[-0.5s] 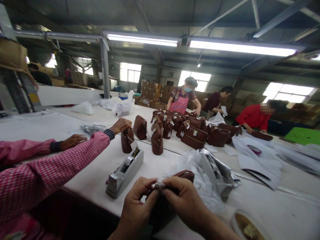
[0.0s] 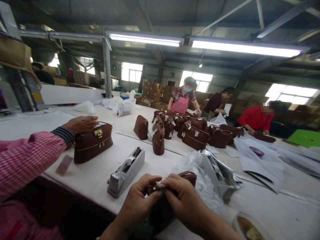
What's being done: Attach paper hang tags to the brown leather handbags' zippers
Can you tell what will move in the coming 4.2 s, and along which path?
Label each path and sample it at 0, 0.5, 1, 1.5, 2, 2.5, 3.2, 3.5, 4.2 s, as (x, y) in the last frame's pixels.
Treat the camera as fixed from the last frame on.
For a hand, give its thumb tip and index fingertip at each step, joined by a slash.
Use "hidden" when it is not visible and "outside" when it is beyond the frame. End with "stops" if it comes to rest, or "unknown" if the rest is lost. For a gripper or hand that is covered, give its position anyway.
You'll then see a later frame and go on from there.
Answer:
brown leather handbag: (165, 205) (166, 207) (165, 207) (165, 205) (165, 206) (166, 203) (169, 200) (168, 201) (167, 204)
small white paper tag: (160, 185) (162, 184) (162, 186) (163, 187) (162, 190) (165, 191) (164, 193) (165, 189) (165, 187)
left hand: (161, 191)/(161, 179) (161, 192)/(162, 174) (159, 188)/(161, 192) (159, 191)/(165, 189) (156, 187)/(156, 195) (159, 192)/(164, 194) (158, 200)/(166, 189) (159, 191)/(164, 191) (160, 190)/(162, 190)
right hand: (167, 191)/(159, 194) (162, 187)/(164, 195) (165, 188)/(167, 199) (165, 189)/(163, 196) (166, 190)/(162, 196) (169, 194)/(162, 196) (171, 205)/(161, 196) (169, 194)/(163, 187) (169, 195)/(163, 179)

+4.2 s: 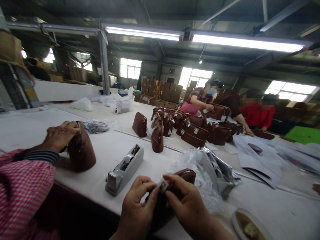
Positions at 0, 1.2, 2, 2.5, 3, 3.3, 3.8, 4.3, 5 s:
left hand: (158, 189)/(160, 189) (160, 194)/(164, 187) (159, 194)/(163, 185) (159, 198)/(165, 190) (157, 198)/(163, 192) (161, 186)/(163, 188) (159, 186)/(164, 184) (163, 186)/(166, 184) (166, 184)/(162, 184)
right hand: (168, 194)/(161, 178) (164, 188)/(162, 193) (165, 189)/(162, 195) (164, 190)/(162, 198) (164, 183)/(160, 191) (166, 185)/(163, 193) (166, 184)/(163, 191) (165, 183)/(166, 191) (167, 181)/(163, 184)

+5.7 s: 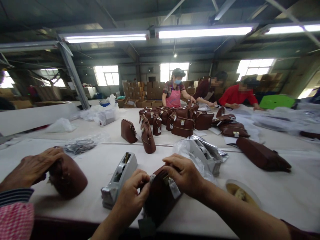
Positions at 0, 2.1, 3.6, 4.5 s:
brown leather handbag: (161, 195) (164, 184) (154, 200) (156, 199)
small white paper tag: (152, 178) (149, 175) (146, 176) (147, 177)
left hand: (150, 183)/(150, 188) (147, 178)/(146, 177) (143, 180)/(147, 180) (143, 180)/(148, 182)
right hand: (165, 168)/(161, 163) (224, 169)/(225, 174) (150, 179)/(150, 187) (153, 180)/(147, 185)

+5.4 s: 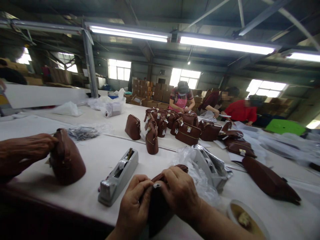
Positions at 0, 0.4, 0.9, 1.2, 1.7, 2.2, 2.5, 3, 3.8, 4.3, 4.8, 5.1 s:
brown leather handbag: (162, 202) (164, 200) (162, 201) (162, 201) (166, 202) (169, 202) (164, 201) (167, 201) (172, 202) (170, 203) stops
small white paper tag: (157, 185) (159, 189) (158, 189) (158, 188) (158, 183) (159, 181) (157, 183) (161, 184) (164, 190) (164, 189) (163, 191) (162, 189)
left hand: (152, 188)/(156, 188) (153, 191)/(159, 189) (151, 185)/(150, 176) (153, 185)/(157, 186) (155, 194)/(160, 188) (155, 198)/(163, 184) (150, 194)/(157, 186) (157, 186)/(160, 186) (164, 194)/(161, 183) (163, 192)/(163, 188) (163, 192)/(161, 188) (161, 190)/(159, 186)
right hand: (161, 181)/(161, 185) (164, 192)/(157, 193) (160, 190)/(155, 194) (161, 191)/(155, 194) (161, 182)/(164, 194) (161, 178)/(164, 189) (161, 178)/(163, 189) (163, 188)/(161, 189) (174, 200)/(166, 195) (172, 191)/(168, 193) (171, 193)/(170, 198) (170, 189)/(166, 190)

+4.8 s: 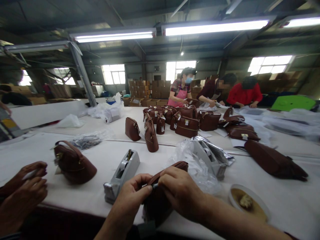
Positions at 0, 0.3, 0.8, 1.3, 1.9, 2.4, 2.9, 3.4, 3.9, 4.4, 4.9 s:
small white paper tag: (155, 186) (154, 184) (155, 183) (158, 179) (157, 179) (158, 178) (157, 177) (153, 180) (153, 181) (154, 184) (156, 180)
left hand: (154, 187)/(154, 183) (153, 185)/(153, 182) (154, 183)/(154, 179) (160, 179)/(158, 181) (158, 179)/(157, 179) (158, 180)/(157, 179) (156, 181)/(153, 173) (155, 182)/(153, 176) (153, 185)/(152, 177) (152, 187)/(151, 176) (152, 183)/(158, 182)
right hand: (163, 186)/(162, 191) (161, 183)/(158, 184) (169, 180)/(163, 179) (164, 180)/(162, 183) (163, 182)/(162, 183) (163, 175)/(164, 179) (161, 174)/(159, 170) (158, 180)/(160, 181) (156, 181)/(159, 181) (158, 184)/(159, 186) (160, 182)/(157, 183)

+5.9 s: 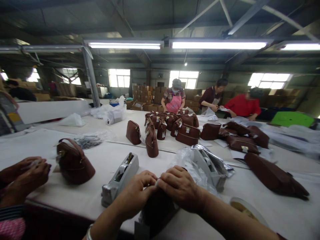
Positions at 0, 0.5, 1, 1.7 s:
left hand: (157, 185)/(159, 192) (156, 189)/(163, 184) (154, 190)/(162, 180) (154, 190)/(162, 181)

